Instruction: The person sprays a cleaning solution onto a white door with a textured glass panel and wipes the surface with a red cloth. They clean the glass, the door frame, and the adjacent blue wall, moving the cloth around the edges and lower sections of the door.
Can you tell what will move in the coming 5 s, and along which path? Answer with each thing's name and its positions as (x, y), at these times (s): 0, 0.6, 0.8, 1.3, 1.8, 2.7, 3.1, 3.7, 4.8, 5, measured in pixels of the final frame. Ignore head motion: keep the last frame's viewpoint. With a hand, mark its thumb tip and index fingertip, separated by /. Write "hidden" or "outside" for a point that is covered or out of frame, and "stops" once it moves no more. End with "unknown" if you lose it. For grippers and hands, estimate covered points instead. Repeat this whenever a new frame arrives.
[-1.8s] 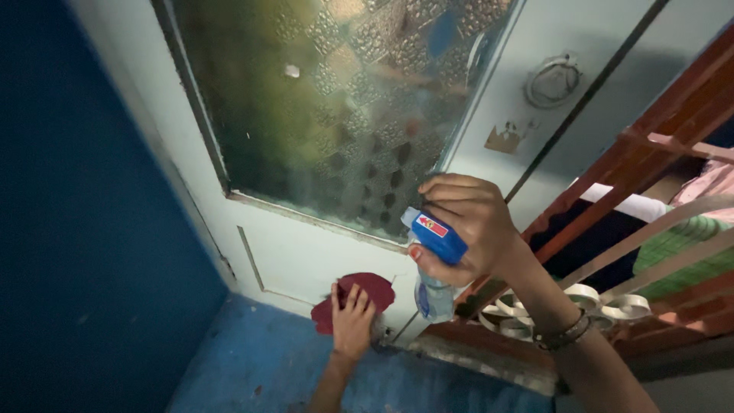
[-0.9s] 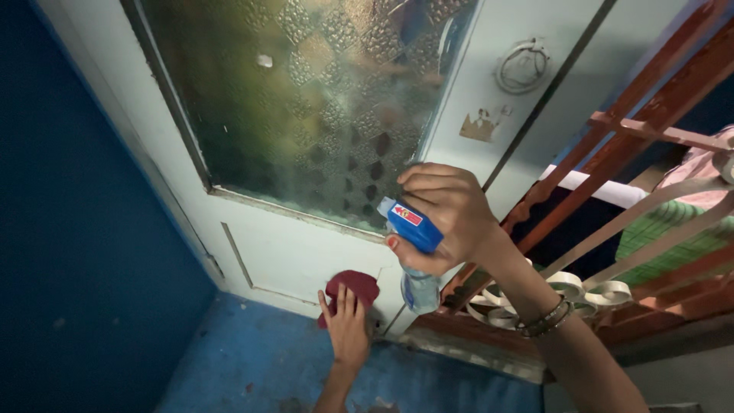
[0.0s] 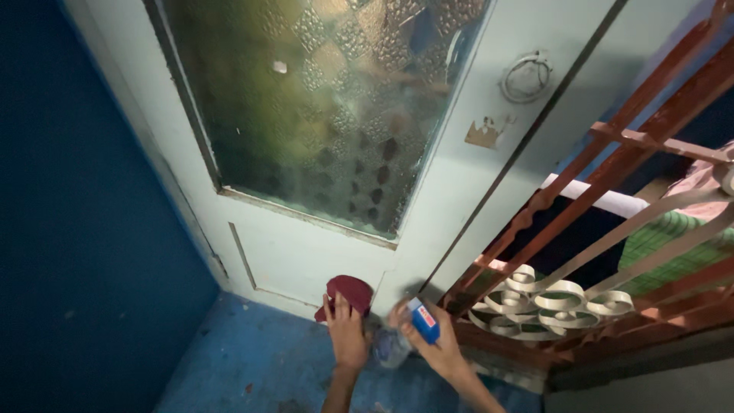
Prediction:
dark red cloth: (346, 295) (334, 323) (307, 323) (327, 300) (314, 337) (324, 332) (264, 355) (223, 350) (278, 258) (335, 277)
clear spray bottle with blue head: (409, 330) (405, 346) (405, 347) (388, 344) (370, 351) (367, 355) (329, 358) hidden (271, 355) (271, 355)
left hand: (368, 331)/(357, 298) (330, 317)/(322, 292) (318, 307)/(298, 284) (338, 303)/(309, 286) (312, 314)/(307, 310) (295, 326)/(308, 313) (240, 354)/(238, 349) (201, 361)/(191, 355) (296, 256)/(275, 253) (358, 285)/(339, 273)
right hand: (407, 327)/(408, 316) (392, 341)/(397, 326) (390, 338)/(389, 332) (362, 329)/(374, 309) (349, 345)/(361, 317) (344, 351)/(354, 327) (308, 351)/(318, 333) (270, 384)/(271, 330) (338, 250)/(288, 240) (338, 250)/(290, 238)

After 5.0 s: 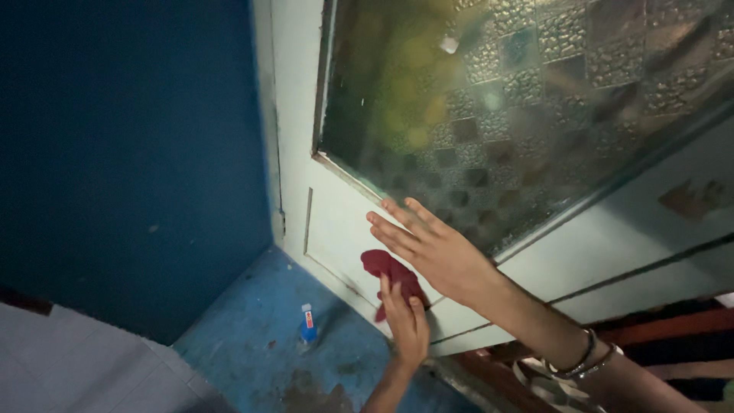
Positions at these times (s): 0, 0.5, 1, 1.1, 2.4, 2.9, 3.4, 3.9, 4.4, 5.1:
dark red cloth: (392, 278) (338, 242) (357, 242) (342, 239) (316, 261) (358, 298) (349, 288) (367, 304) (374, 311) (382, 301)
left hand: (414, 295)/(397, 276) (338, 239)/(320, 234) (378, 254)/(359, 241) (355, 245)/(336, 237) (317, 260)/(307, 261) (362, 291)/(351, 296) (357, 286)/(346, 286) (376, 297)/(360, 293) (393, 318)/(372, 307) (404, 318)/(382, 300)

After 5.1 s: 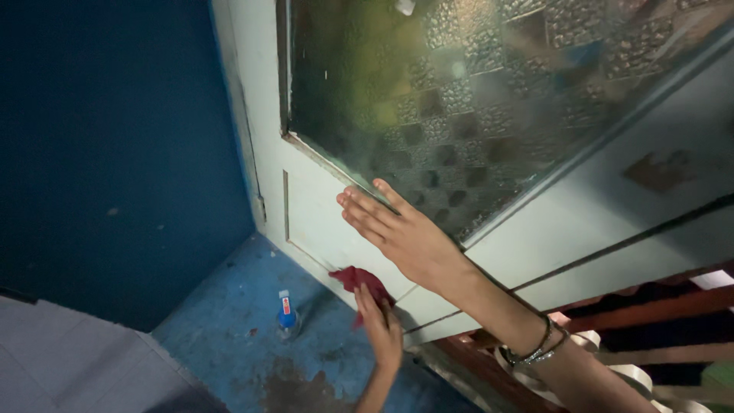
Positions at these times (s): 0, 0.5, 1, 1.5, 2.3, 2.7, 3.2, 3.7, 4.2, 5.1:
dark red cloth: (364, 288) (323, 249) (330, 222) (308, 248) (242, 144) (257, 202) (260, 230) (255, 212) (265, 189) (263, 226)
left hand: (385, 305)/(363, 286) (346, 260)/(317, 240) (371, 252)/(339, 226) (325, 257)/(299, 244) (265, 174)/(243, 147) (283, 235)/(258, 207) (270, 232)/(245, 218) (256, 212)/(246, 200) (277, 209)/(260, 193) (270, 236)/(256, 221)
right hand: (381, 240)/(346, 206) (385, 245)/(347, 210) (393, 242)/(349, 213) (394, 240)/(352, 209) (387, 232)/(340, 199) (390, 227)/(340, 195) (382, 226)/(342, 194) stops

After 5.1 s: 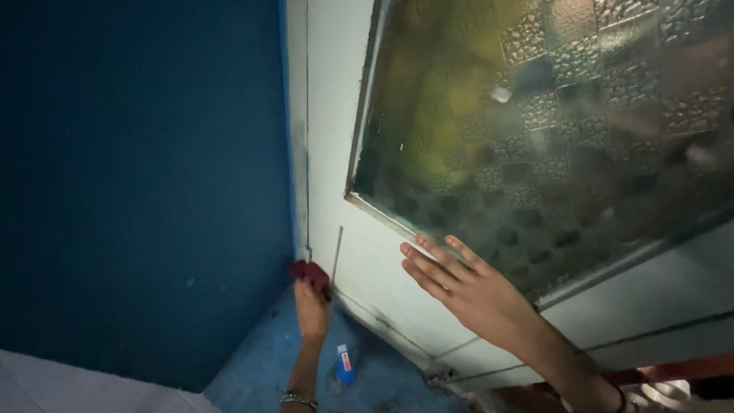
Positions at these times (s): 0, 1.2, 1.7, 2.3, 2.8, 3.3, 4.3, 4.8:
dark red cloth: (312, 276) (326, 294) (352, 313) (348, 314) (359, 324) (388, 348) (362, 325) (395, 348)
clear spray bottle with blue head: (344, 371) (344, 371) (344, 371) (344, 371) (392, 399) (433, 405) stops
left hand: (319, 286)/(306, 272) (325, 287)/(310, 278) (353, 298)/(331, 291) (349, 299)/(329, 291) (361, 312)/(336, 299) (385, 332)/(359, 315) (360, 307)/(335, 300) (393, 337)/(370, 332)
right hand: (449, 289)/(409, 261) (442, 291)/(408, 259) (436, 299)/(409, 264) (339, 402)/(360, 351) (378, 409)/(389, 387) outside/(445, 398) (490, 316)/(499, 290) (488, 318)/(495, 287)

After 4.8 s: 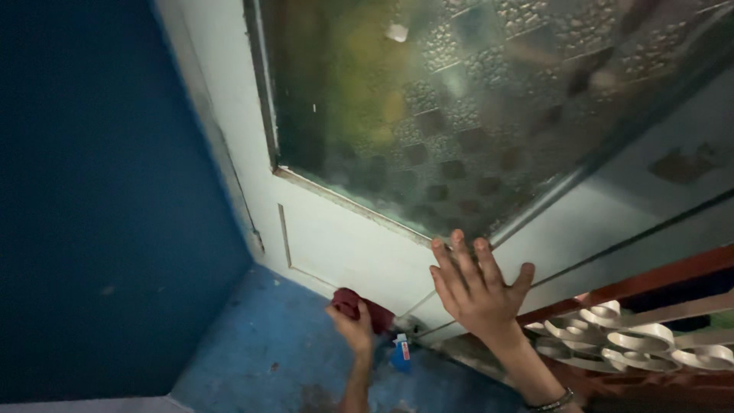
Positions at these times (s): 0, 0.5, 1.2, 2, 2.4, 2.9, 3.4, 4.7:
dark red cloth: (362, 310) (307, 285) (372, 325) (331, 301) (361, 297) (364, 307) (364, 307) (358, 308)
left hand: (359, 299)/(336, 299) (303, 270)/(273, 274) (374, 319)/(359, 302) (330, 310)/(329, 291) (367, 319)/(374, 300) (365, 329)/(373, 306) (367, 330)/(373, 307) (361, 332)/(373, 306)

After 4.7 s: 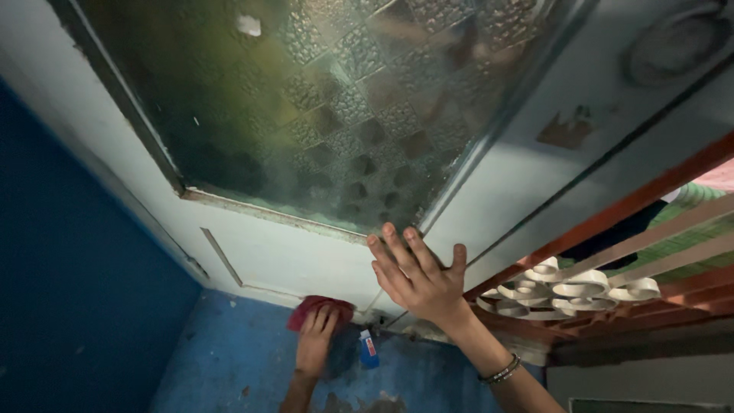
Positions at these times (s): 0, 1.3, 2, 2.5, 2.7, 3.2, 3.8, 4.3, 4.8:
dark red cloth: (321, 312) (337, 313) (313, 302) (336, 301) (326, 297) (299, 289) (282, 288) (263, 260) (261, 256)
left hand: (329, 335)/(336, 307) (336, 334)/(344, 310) (319, 315)/(308, 291) (342, 320)/(345, 299) (327, 310)/(329, 290) (309, 299)/(277, 285) (277, 280)/(244, 277) (285, 267)/(250, 258) (295, 258)/(266, 251)
right hand: (376, 261)/(372, 238) (377, 260)/(373, 236) (364, 289)/(332, 272) (369, 293)/(341, 271) (368, 296)/(348, 275) (369, 298)/(350, 272) (371, 298)/(360, 275) (368, 301)/(349, 277) (367, 300)/(349, 276)

